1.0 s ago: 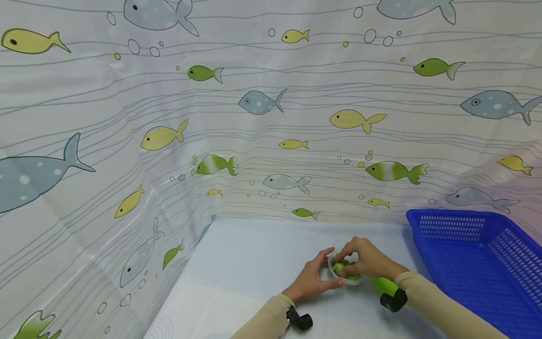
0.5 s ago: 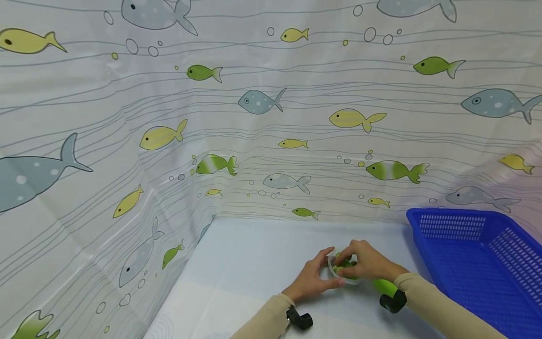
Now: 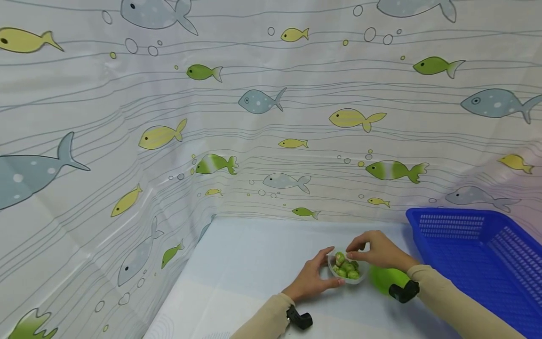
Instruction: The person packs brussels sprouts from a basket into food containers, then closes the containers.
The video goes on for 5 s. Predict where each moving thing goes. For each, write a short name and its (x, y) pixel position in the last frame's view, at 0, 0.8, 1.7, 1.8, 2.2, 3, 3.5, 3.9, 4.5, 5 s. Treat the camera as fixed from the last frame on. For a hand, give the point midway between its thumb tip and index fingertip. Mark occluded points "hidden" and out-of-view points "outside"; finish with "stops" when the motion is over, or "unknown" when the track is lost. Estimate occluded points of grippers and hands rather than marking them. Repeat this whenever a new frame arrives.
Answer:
green plastic lid: (387, 280) hidden (386, 276) (386, 276) (386, 271) (358, 256) (345, 258) (344, 259) (346, 260) (348, 262)

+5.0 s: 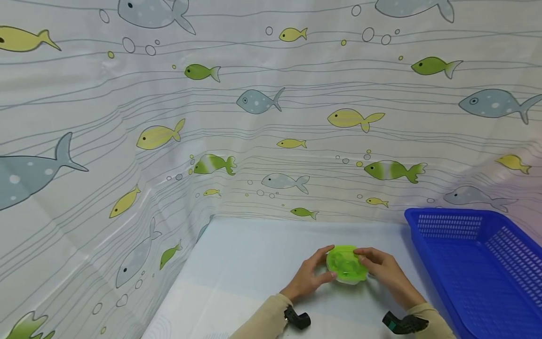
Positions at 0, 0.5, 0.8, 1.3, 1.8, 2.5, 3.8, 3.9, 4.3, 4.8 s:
right hand: (352, 255) (350, 259) (350, 260) (350, 260) (343, 259) (343, 261) (368, 239) (372, 238) (361, 245) (358, 254)

